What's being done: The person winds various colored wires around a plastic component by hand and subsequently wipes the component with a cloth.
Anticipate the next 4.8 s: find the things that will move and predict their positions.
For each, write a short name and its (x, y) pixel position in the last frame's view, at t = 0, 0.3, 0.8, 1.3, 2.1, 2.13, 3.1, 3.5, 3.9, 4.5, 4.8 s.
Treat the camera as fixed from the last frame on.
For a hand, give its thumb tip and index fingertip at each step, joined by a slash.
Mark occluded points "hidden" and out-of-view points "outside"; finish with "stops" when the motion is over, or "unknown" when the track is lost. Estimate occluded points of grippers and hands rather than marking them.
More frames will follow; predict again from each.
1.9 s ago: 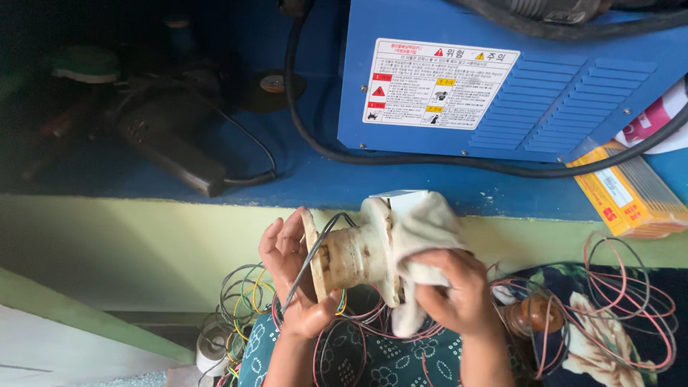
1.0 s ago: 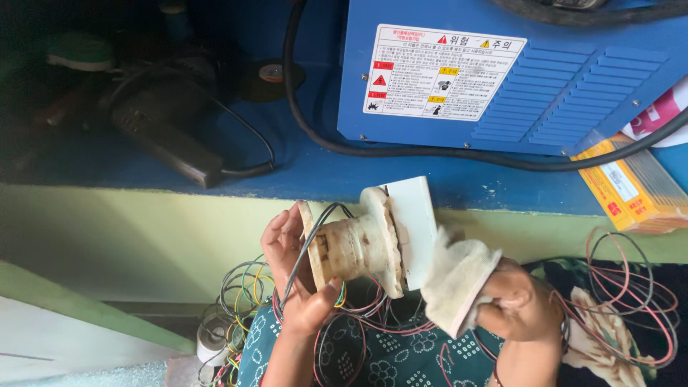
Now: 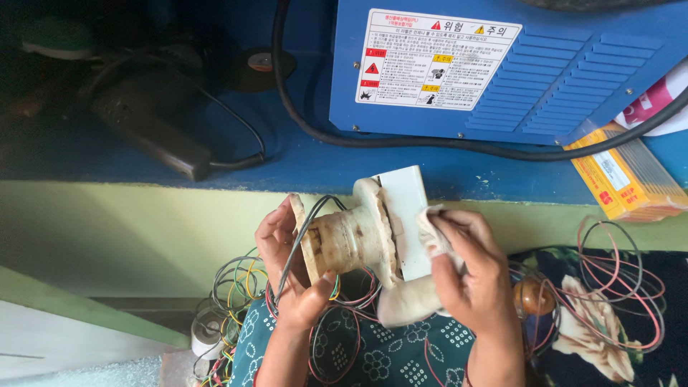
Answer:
cream plastic spool with white box: (365, 233) (363, 234) (364, 236) (363, 235) (362, 232) (362, 232) (361, 234) (362, 232) (365, 231) (364, 228) (352, 225)
off-white wiping cloth: (424, 277) (424, 303) (415, 269) (412, 268) (408, 271) (409, 271) (418, 287) (392, 300) (374, 322) (332, 299) (346, 324)
left hand: (333, 268)/(282, 206) (330, 270)/(281, 208) (333, 273)/(283, 209) (328, 272)/(276, 209) (331, 267)/(282, 207) (331, 267)/(282, 207) (327, 275)/(282, 209) (327, 275)/(282, 210) (329, 272)/(287, 210) (319, 265)/(283, 214) (289, 257)/(282, 211)
right hand: (437, 252)/(434, 220) (439, 260)/(431, 232) (428, 263)/(401, 230) (432, 256)/(409, 231) (427, 259)/(402, 225) (426, 260)/(402, 224) (438, 269)/(417, 243) (428, 293)/(403, 265) (385, 306)/(388, 275) (336, 308)/(326, 262) (365, 318)/(333, 288)

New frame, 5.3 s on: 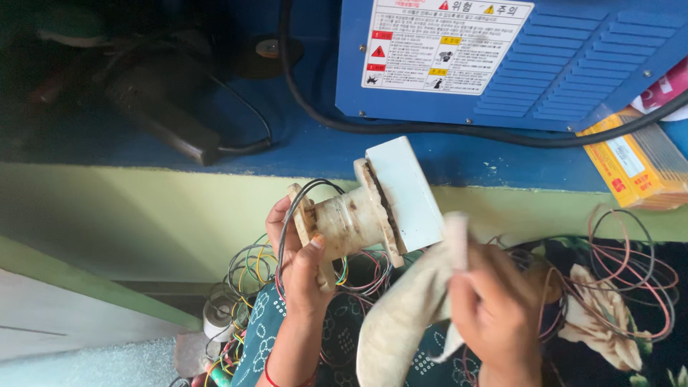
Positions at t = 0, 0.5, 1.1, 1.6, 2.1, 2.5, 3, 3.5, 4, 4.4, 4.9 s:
cream plastic spool with white box: (371, 212) (373, 217) (442, 221) (431, 213) (427, 220) (434, 204) (443, 153) (444, 150) (445, 153) (455, 143) (438, 152)
off-white wiping cloth: (411, 303) (435, 281) (473, 302) (451, 284) (470, 258) (466, 252) (460, 234) (510, 236) (451, 231) (386, 135) (572, 201)
left hand: (317, 244)/(291, 197) (310, 241)/(300, 194) (375, 288)/(360, 202) (360, 255)/(348, 194) (362, 259)/(349, 183) (372, 246)/(344, 162) (405, 201)/(356, 114) (419, 208)/(347, 116) (429, 216)/(341, 120) (408, 181)/(320, 119) (414, 210)/(339, 128)
right hand: (462, 269)/(457, 238) (446, 267)/(470, 218) (513, 241)/(517, 190) (493, 253)/(514, 189) (451, 272)/(479, 218) (470, 242)/(476, 237) (476, 198)/(480, 187) (504, 242)/(539, 201) (461, 228)/(477, 203) (359, 200)/(373, 181) (569, 206)/(602, 194)

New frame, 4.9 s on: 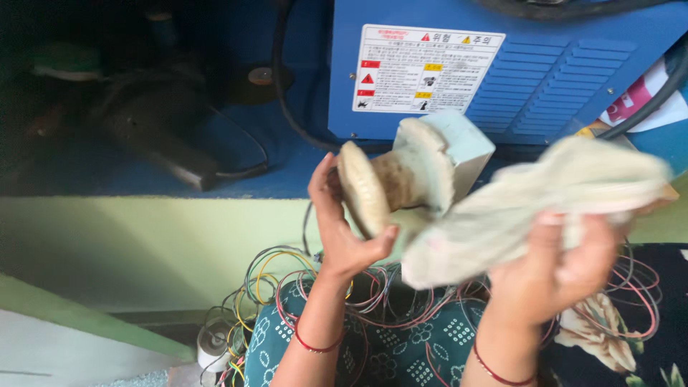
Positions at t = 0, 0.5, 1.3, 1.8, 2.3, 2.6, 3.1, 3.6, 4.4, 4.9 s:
cream plastic spool with white box: (414, 173) (367, 201) (388, 230) (373, 203) (384, 200) (415, 226) (443, 241) (488, 214) (488, 242) (413, 290)
off-white wiping cloth: (532, 210) (498, 196) (495, 242) (440, 305) (544, 299) (417, 381) outside stops
tangle of colored wires: (376, 301) (376, 301) (376, 301) (376, 301) (376, 301) (376, 301) (376, 301) (395, 305) (359, 299) (336, 297)
left hand: (396, 226)/(325, 157) (284, 239)/(296, 160) (300, 263)/(316, 185) (297, 243)/(294, 180) (333, 257)/(280, 182) (368, 282)/(315, 183) (362, 307)/(319, 181) (394, 260)/(390, 228) (345, 253)/(347, 259) (345, 242)/(335, 245)
right hand: (530, 214)/(554, 202) (417, 308)/(460, 192) (506, 261)/(485, 179) (470, 204)/(443, 192) (602, 285)/(626, 229) outside/(460, 329) (470, 291)/(520, 187) (559, 238)/(535, 175) (557, 258)/(530, 182) (454, 304)/(432, 218)

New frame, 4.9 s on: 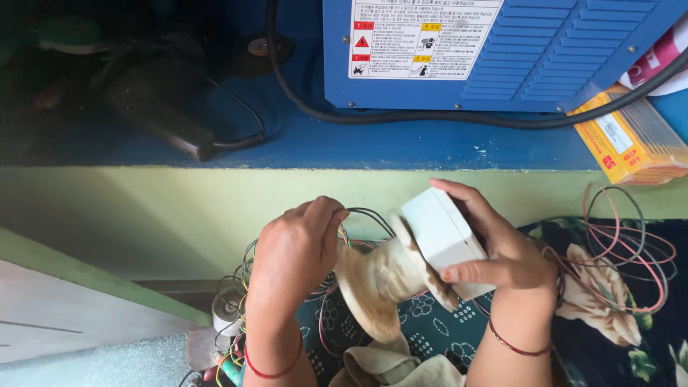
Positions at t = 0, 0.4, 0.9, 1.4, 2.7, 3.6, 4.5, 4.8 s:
cream plastic spool with white box: (414, 261) (413, 221) (537, 168) (512, 247) (462, 202) (478, 249) (404, 230) (437, 205)
tangle of colored wires: (335, 269) (321, 274) (373, 265) (369, 275) (352, 271) (351, 277) (309, 275) (332, 270)
left hand: (344, 213)/(334, 216) (410, 265)/(394, 256) (476, 295)/(453, 255) (407, 248)/(413, 241) (451, 284)/(430, 237) (375, 230)/(368, 240) (388, 252)/(371, 251) (420, 270)/(395, 230)
right hand: (457, 275)/(436, 188) (444, 244)/(471, 154) (601, 210)/(619, 138) (591, 243)/(553, 159) (497, 223)/(529, 142) (552, 255)/(519, 173) (429, 248)/(440, 163) (467, 221)/(498, 144)

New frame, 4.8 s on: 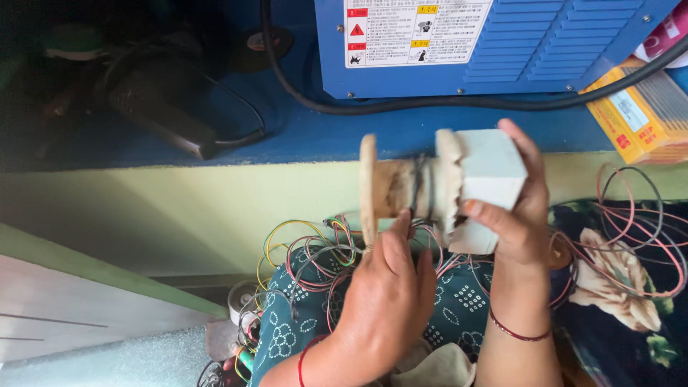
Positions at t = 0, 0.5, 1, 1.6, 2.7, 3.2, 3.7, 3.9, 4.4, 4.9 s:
cream plastic spool with white box: (443, 191) (531, 172) (472, 239) (413, 246) (538, 155) (506, 201) (409, 250) (415, 232) (445, 186) (538, 161)
tangle of colored wires: (335, 260) (400, 262) (343, 273) (339, 272) (399, 262) (353, 258) (328, 260) (333, 265) (341, 254) (397, 260)
left hand: (426, 258)/(400, 218) (397, 242)/(390, 218) (364, 230)/(370, 235) (345, 228)/(329, 220) (386, 242)/(376, 211) (330, 194)/(336, 206) (332, 185)/(319, 188) (340, 205)/(323, 214) (410, 260)/(382, 241) (374, 256)/(381, 246)
right hand: (474, 206)/(505, 126) (596, 200)/(601, 124) (544, 225)/(498, 151) (441, 252)/(423, 173) (602, 187)/(609, 123) (595, 187)/(558, 134) (444, 246)/(419, 177) (442, 232)/(432, 162) (482, 194)/(509, 130) (619, 182)/(594, 141)

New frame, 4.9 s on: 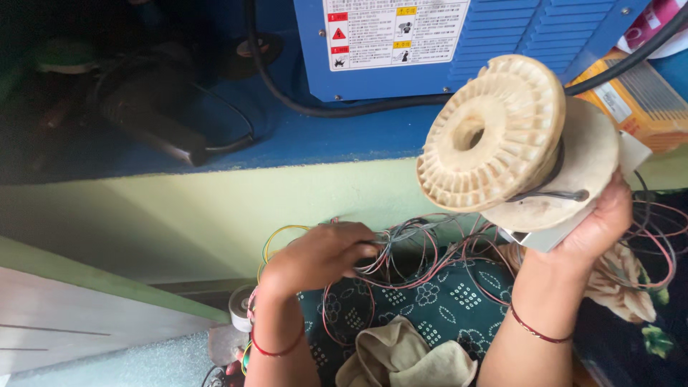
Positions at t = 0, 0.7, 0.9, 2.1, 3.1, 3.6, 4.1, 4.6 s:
cream plastic spool with white box: (529, 153) (404, 253) (405, 235) (530, 139) (392, 223) (440, 187) (493, 147) (503, 162)
tangle of colored wires: (392, 258) (322, 258) (315, 261) (390, 258) (369, 272) (321, 262) (392, 249) (368, 255)
left hand: (369, 255)/(376, 245) (309, 179)/(298, 180) (305, 197)/(291, 200) (365, 232)/(375, 226) (350, 226)/(341, 225) (406, 264)/(399, 249) (408, 277)/(381, 213) (337, 213)/(346, 223)
right hand: (611, 170)/(585, 130) (445, 239)/(412, 171) (436, 230)/(421, 163) (609, 160)/(587, 121) (410, 219)/(414, 156) (477, 192)/(498, 129) (577, 167)/(550, 128) (589, 163)/(560, 125)

